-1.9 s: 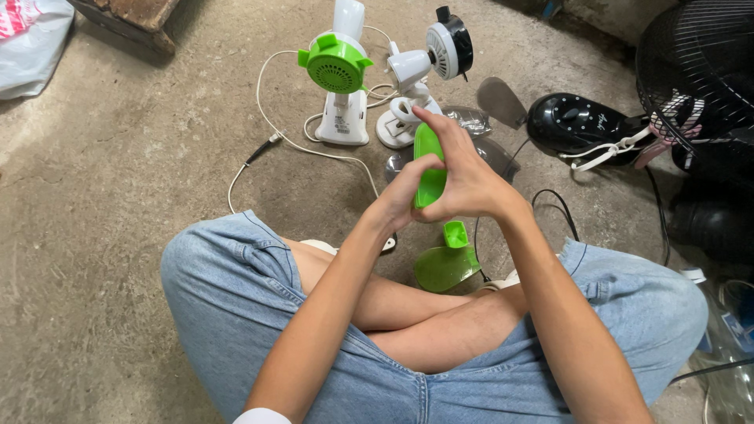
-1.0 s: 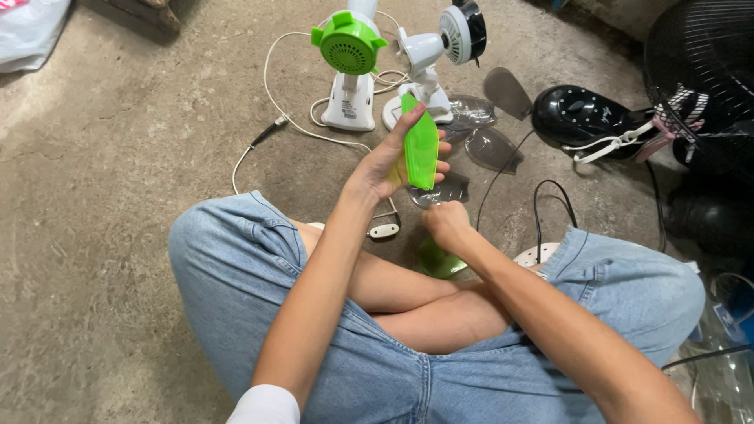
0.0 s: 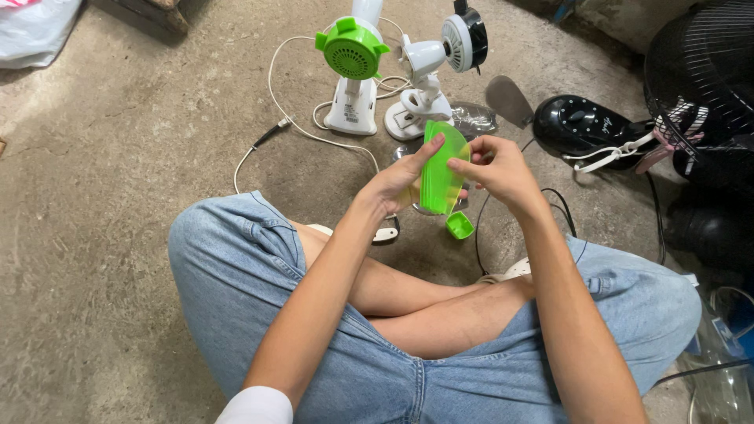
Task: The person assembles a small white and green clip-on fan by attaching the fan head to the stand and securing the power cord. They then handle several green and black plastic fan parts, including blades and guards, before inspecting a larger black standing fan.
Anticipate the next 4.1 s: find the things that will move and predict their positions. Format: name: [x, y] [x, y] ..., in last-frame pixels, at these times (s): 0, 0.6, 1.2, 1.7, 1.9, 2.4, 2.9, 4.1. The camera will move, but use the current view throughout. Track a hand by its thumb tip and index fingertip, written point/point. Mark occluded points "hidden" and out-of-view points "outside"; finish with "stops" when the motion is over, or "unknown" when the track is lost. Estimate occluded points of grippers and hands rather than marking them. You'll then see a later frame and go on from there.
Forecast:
stack of green fan blades: [437, 170] [441, 169] [457, 155] [440, 162] [425, 149] [431, 142] [442, 147] [459, 175]
small green plastic cap: [459, 225] [459, 225] [459, 225] [459, 225] [459, 225] [460, 238] [503, 128] [486, 160]
left hand: [439, 139]/[463, 160] [445, 141]/[463, 163] [450, 148]/[466, 175] [428, 133]/[459, 165] [399, 122]/[446, 141] [407, 118]/[456, 135] [423, 136]/[470, 140] [434, 147]/[489, 164]
right hand: [448, 165]/[457, 158] [424, 217]/[439, 107] [447, 202]/[470, 97] [454, 203]/[461, 106] [465, 165]/[480, 126] [453, 236]/[457, 215] [524, 116]/[533, 104] [489, 149]/[478, 121]

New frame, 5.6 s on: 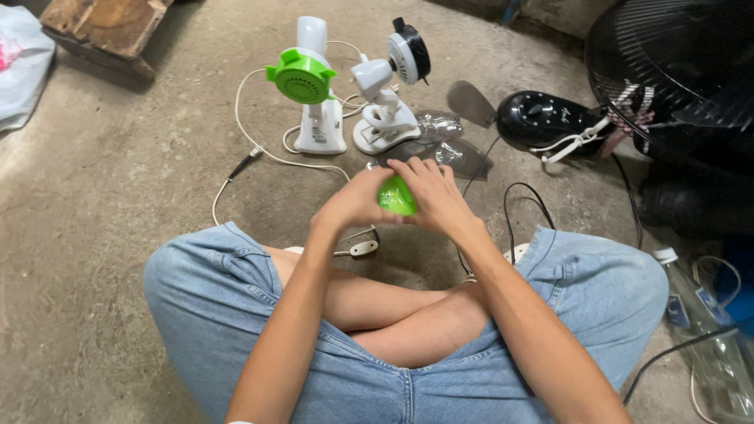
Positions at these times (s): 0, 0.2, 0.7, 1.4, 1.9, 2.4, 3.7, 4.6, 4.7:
stack of green fan blades: [396, 197] [399, 218] [306, 188] [275, 188] [277, 193] [261, 196] [272, 200] stops
small green plastic cap: hidden hidden hidden [280, 178] [278, 181] [266, 183] [302, 190] stops
stack of smoky gray fan blades: hidden hidden hidden hidden hidden hidden [380, 178] [342, 169] [343, 170]
smoky gray fan blade: hidden hidden [393, 202] [393, 202] [393, 202] [393, 202] [393, 202] [398, 194] [397, 165]
left hand: [394, 217]/[391, 177] [391, 218]/[387, 198] [291, 201]/[293, 179] [267, 179]/[267, 179] [261, 198]/[268, 177] [254, 201]/[248, 174] [357, 206]/[340, 193] [332, 165]/[347, 160] [334, 164]/[351, 161]
right hand: [403, 221]/[390, 162] [401, 228]/[380, 172] [324, 224]/[308, 155] [290, 204]/[281, 163] [281, 200]/[289, 165] [277, 217]/[286, 163] [388, 200]/[402, 189] [412, 204]/[420, 197] [413, 166]/[415, 172]

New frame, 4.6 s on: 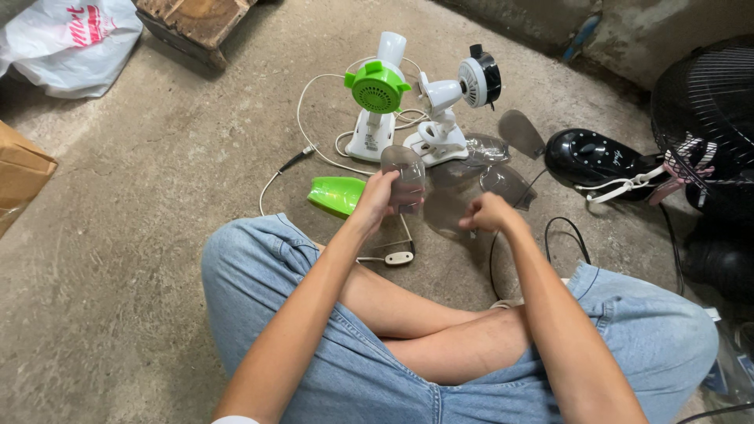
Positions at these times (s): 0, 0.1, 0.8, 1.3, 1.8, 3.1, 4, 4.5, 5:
stack of smoky gray fan blades: [403, 177] [404, 177] [408, 173] [397, 167] [397, 166] [444, 196] [439, 201] [424, 209] [423, 199]
smoky gray fan blade: [449, 210] [455, 182] hidden hidden hidden hidden hidden hidden hidden
smoky gray fan blade: [457, 175] [457, 175] [457, 175] [448, 211] [442, 184] hidden hidden hidden hidden
smoky gray fan blade: [507, 185] [507, 185] [507, 185] [507, 185] [507, 185] [507, 185] [507, 185] [507, 185] [490, 184]
left hand: [394, 171]/[409, 169] [397, 171]/[412, 171] [402, 165]/[422, 164] [392, 159]/[414, 157] [404, 168]/[414, 164] [420, 181]/[469, 214] [440, 195]/[456, 210] [429, 179]/[442, 198] [428, 171]/[442, 189]
right hand: [460, 221]/[469, 216] [470, 185]/[470, 191] [467, 190]/[480, 160] [456, 210]/[455, 186] [453, 177]/[452, 174] [456, 193]/[473, 187] [433, 244]/[434, 152] [454, 204]/[450, 160] [500, 200]/[511, 183]

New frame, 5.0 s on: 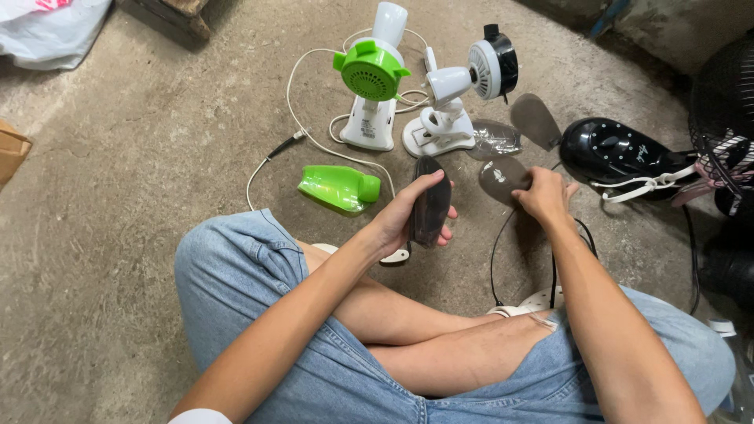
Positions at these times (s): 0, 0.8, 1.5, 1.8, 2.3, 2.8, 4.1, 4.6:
stack of smoky gray fan blades: [430, 203] [437, 204] [443, 218] [445, 221] [445, 224] [443, 223] [433, 204] [421, 197]
smoky gray fan blade: [504, 180] [447, 189] hidden hidden hidden hidden hidden hidden
smoky gray fan blade: [494, 139] [494, 139] [494, 139] [498, 144] [497, 145] [487, 158] hidden hidden
smoky gray fan blade: hidden hidden hidden hidden hidden hidden [483, 171] [539, 136]
left hand: [436, 173]/[451, 190] [456, 205]/[463, 189] [466, 216]/[462, 173] [467, 216]/[467, 180] [467, 221]/[473, 187] [464, 217]/[471, 185] [427, 173]/[464, 184] [399, 153]/[438, 154]
right hand: [514, 198]/[527, 180] [448, 222]/[444, 153] [491, 189]/[498, 144] [479, 197]/[492, 150] [492, 180]/[510, 148] [493, 178]/[506, 157] [484, 200]/[508, 190] [560, 152]/[555, 158]

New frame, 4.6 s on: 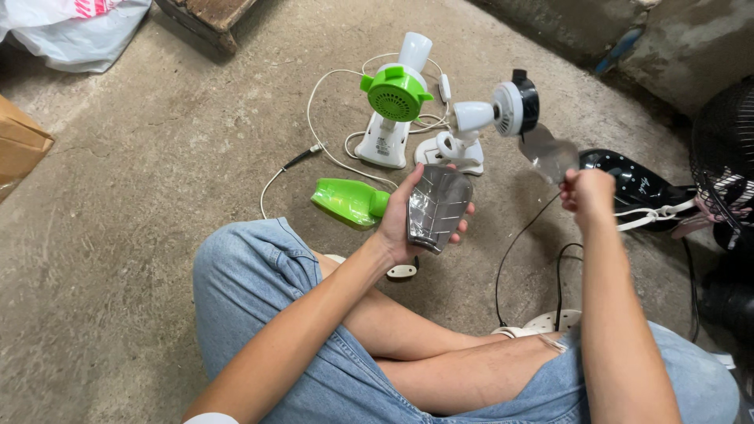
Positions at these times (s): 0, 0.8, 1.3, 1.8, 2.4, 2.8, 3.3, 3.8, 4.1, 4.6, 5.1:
stack of smoky gray fan blades: [437, 207] [457, 219] [462, 224] [460, 224] [451, 224] [456, 225] [445, 219] [459, 231] [452, 229] [455, 231] [461, 226]
smoky gray fan blade: [550, 157] [480, 210] [532, 210] [509, 223] [556, 210] [500, 230] [537, 216] hidden hidden hidden hidden
left hand: [419, 163]/[457, 167] [454, 217]/[475, 222] [460, 196]/[493, 215] [463, 217]/[470, 211] [451, 206]/[460, 208] [457, 208]/[463, 205] [447, 198]/[467, 206] [470, 207]/[488, 227] [460, 216]/[477, 227] [464, 233]/[474, 237] [470, 207]/[480, 217]
right hand: [570, 173]/[564, 179] [468, 243]/[501, 196] [536, 203]/[556, 171] [502, 223]/[514, 191] [559, 199]/[552, 181] [495, 224]/[501, 198] [536, 206]/[537, 188] [463, 226]/[481, 210] [455, 266]/[493, 176] [443, 276]/[465, 181] [440, 267]/[480, 173]

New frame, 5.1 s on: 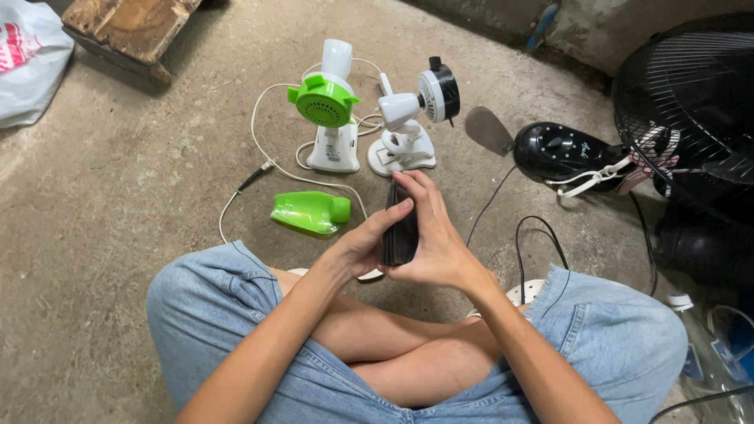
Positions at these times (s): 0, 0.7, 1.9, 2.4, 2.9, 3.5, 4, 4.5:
stack of smoky gray fan blades: [399, 224] [391, 202] [403, 212] [404, 210] [397, 209] [406, 202] [412, 225] [416, 216]
smoky gray fan blade: [488, 130] [488, 130] [472, 151] [474, 155] [494, 150] [413, 198] hidden hidden
left hand: [406, 204]/[422, 211] [393, 180]/[411, 199] [416, 194]/[419, 206] [419, 193]/[419, 203] [415, 199]/[410, 194] [423, 189]/[417, 185] [427, 209]/[436, 208] [423, 230]/[429, 235]
right hand: [385, 268]/[400, 171] [464, 161]/[478, 135] [471, 171]/[490, 140] [474, 177]/[507, 144] [496, 168]/[495, 164] [414, 232]/[407, 191] [391, 277]/[410, 160] [396, 267]/[421, 154]

